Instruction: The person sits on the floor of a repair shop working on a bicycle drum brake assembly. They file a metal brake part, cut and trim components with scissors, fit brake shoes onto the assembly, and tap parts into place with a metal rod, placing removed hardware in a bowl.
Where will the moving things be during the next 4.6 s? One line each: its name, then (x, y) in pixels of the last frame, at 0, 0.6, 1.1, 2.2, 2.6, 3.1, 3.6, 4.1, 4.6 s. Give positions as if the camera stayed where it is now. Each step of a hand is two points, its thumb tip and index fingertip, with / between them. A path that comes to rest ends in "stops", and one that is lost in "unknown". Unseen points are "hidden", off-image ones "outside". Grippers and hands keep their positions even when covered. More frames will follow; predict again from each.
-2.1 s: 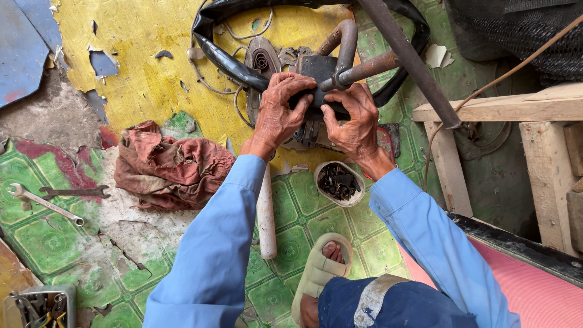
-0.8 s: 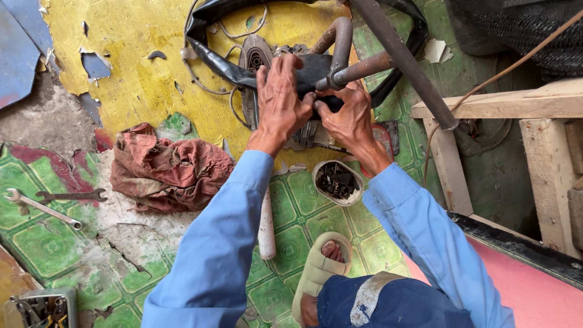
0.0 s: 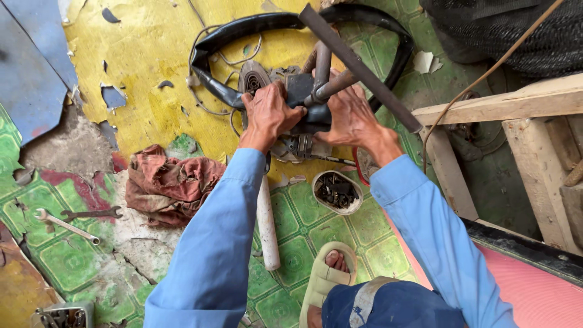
small square grey pad: (387, 144) (387, 144) (387, 144) (387, 144) (387, 144) (387, 144) (384, 141) (387, 146) (391, 106)
red-rimmed oval lid: (365, 168) (365, 168) (365, 168) (365, 168) (365, 168) (365, 168) (365, 168) (368, 157) (356, 150)
right hand: (315, 135)/(316, 80) (313, 140)/(322, 94) (310, 137)/(308, 115) (321, 145)/(335, 134) (324, 143)/(333, 140) (342, 142)/(341, 137) (372, 144)/(396, 131) (389, 128)/(391, 131) (408, 113)/(412, 111)

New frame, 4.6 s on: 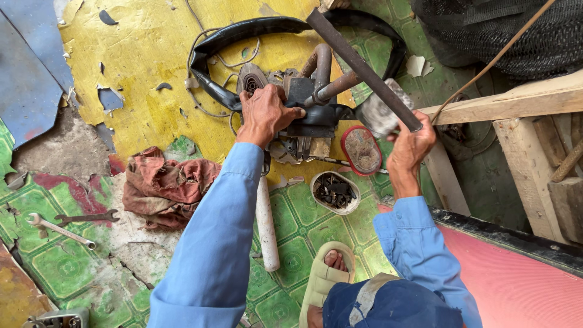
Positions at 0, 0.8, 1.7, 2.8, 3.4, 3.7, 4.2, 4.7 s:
black rubber inner tube: (317, 115) (308, 117) (298, 116) (317, 115) (319, 115) (306, 116) (299, 119) (288, 109)
small square grey pad: (386, 108) (335, 117) (317, 118) (388, 138) stops
stained white rectangular sheet: (321, 147) (321, 147) hidden (325, 149) (366, 159) (346, 134) (341, 125) (327, 116)
right hand: (402, 115)/(406, 113) (346, 126)/(362, 116) (327, 127)/(342, 115) (338, 141)/(338, 144) (397, 158)/(396, 147) (372, 130)/(369, 121) (363, 116)/(360, 108) (347, 106)/(346, 99)

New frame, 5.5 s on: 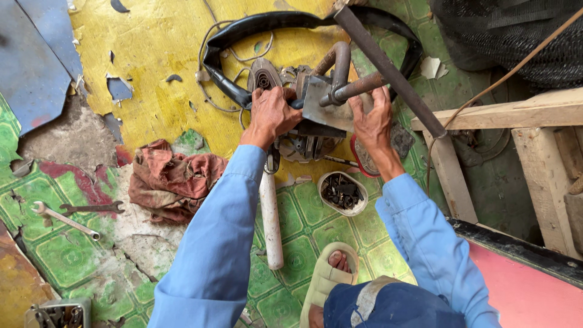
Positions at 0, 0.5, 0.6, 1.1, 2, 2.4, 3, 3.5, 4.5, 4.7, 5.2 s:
black rubber inner tube: (297, 107) (296, 106) (296, 106) (296, 105) (289, 103) (289, 102) (265, 103) stops
old electric iron: (264, 97) (264, 97) (264, 97) (264, 97) (264, 97) (264, 97) (264, 97) (264, 97) (264, 97) (264, 97) (263, 123)
left hand: (303, 111)/(296, 106) (302, 111)/(301, 102) (299, 111)/(299, 102) (303, 109)/(302, 99) (294, 112)/(293, 98) (282, 103)/(286, 91) (319, 139)/(308, 100) (323, 151)/(322, 104) (312, 149)/(326, 106) (314, 142)/(325, 106) (326, 143)/(324, 107)
right hand: (345, 93)/(357, 81) (320, 110)/(341, 84) (319, 112)/(338, 87) (332, 124)/(317, 106) (331, 127)/(313, 104) (332, 129)/(314, 104) (326, 130)/(314, 103) (324, 132)/(317, 105) (304, 159)/(306, 160) (279, 154)/(281, 145) (257, 147)/(262, 118)

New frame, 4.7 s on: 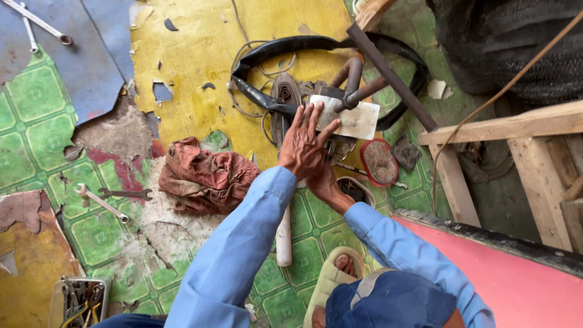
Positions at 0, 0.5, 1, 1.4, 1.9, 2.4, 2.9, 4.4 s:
old electric iron: (284, 125) (281, 130) (293, 186) (312, 201) (334, 194) (353, 169) (355, 167) (349, 153)
left hand: (326, 150)/(339, 117) (337, 151)/(337, 118) (334, 147)/(338, 118) (327, 141)/(338, 117) (323, 136)/(339, 116) (322, 137)/(334, 115) (317, 140)/(332, 116) (310, 126)/(315, 125)
right hand: (293, 158)/(295, 150) (274, 148)/(281, 123) (278, 198)/(279, 183) (301, 233)/(303, 211) (335, 230)/(334, 205) (366, 181)/(370, 165) (370, 163)/(367, 149) (358, 156)/(364, 136)

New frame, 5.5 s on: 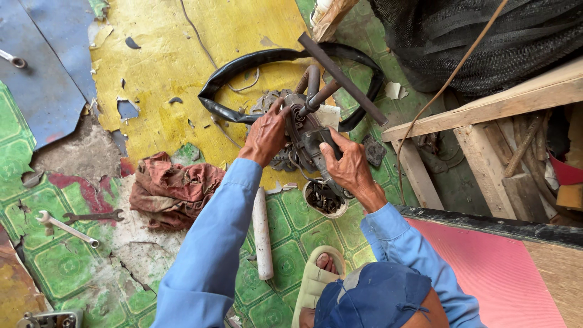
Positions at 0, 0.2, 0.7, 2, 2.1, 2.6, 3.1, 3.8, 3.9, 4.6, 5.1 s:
metal T-handle press screw: (343, 79) (343, 79) (343, 79) (336, 79) (331, 81) (334, 77) (334, 79) (332, 71) (333, 71) (334, 83) (337, 80)
left hand: (279, 133)/(289, 108) (286, 132)/(287, 106) (289, 123)/(289, 116) (285, 117)/(285, 117) (284, 117)/(284, 119) (286, 117)/(284, 119) (285, 117)/(283, 117) (293, 122)/(286, 117) (294, 122)/(286, 116) (289, 119)/(283, 116) (288, 119)/(283, 117)
right hand: (323, 145)/(326, 127) (322, 147)/(324, 128) (324, 153)/(326, 131) (372, 99)/(362, 96) (351, 107)/(329, 102) (366, 100)/(348, 101) (367, 94)/(357, 92) (353, 79)/(314, 73) (351, 80)/(313, 70) (344, 86)/(334, 61) (344, 77)/(343, 62)

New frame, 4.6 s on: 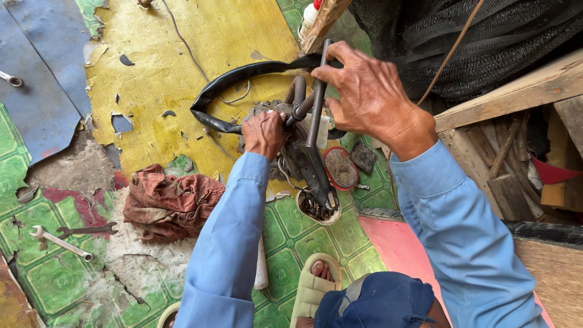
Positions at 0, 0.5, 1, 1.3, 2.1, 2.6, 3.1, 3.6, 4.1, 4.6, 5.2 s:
right hand: (329, 96)/(318, 71) (329, 86)/(327, 72) (314, 81)/(331, 85) (331, 96)/(309, 78) (334, 93)/(308, 83) (303, 93)/(320, 78) (328, 96)/(306, 83) (317, 104)/(323, 84) (304, 94)/(329, 84) (324, 98)/(316, 84) (325, 86)/(330, 72)

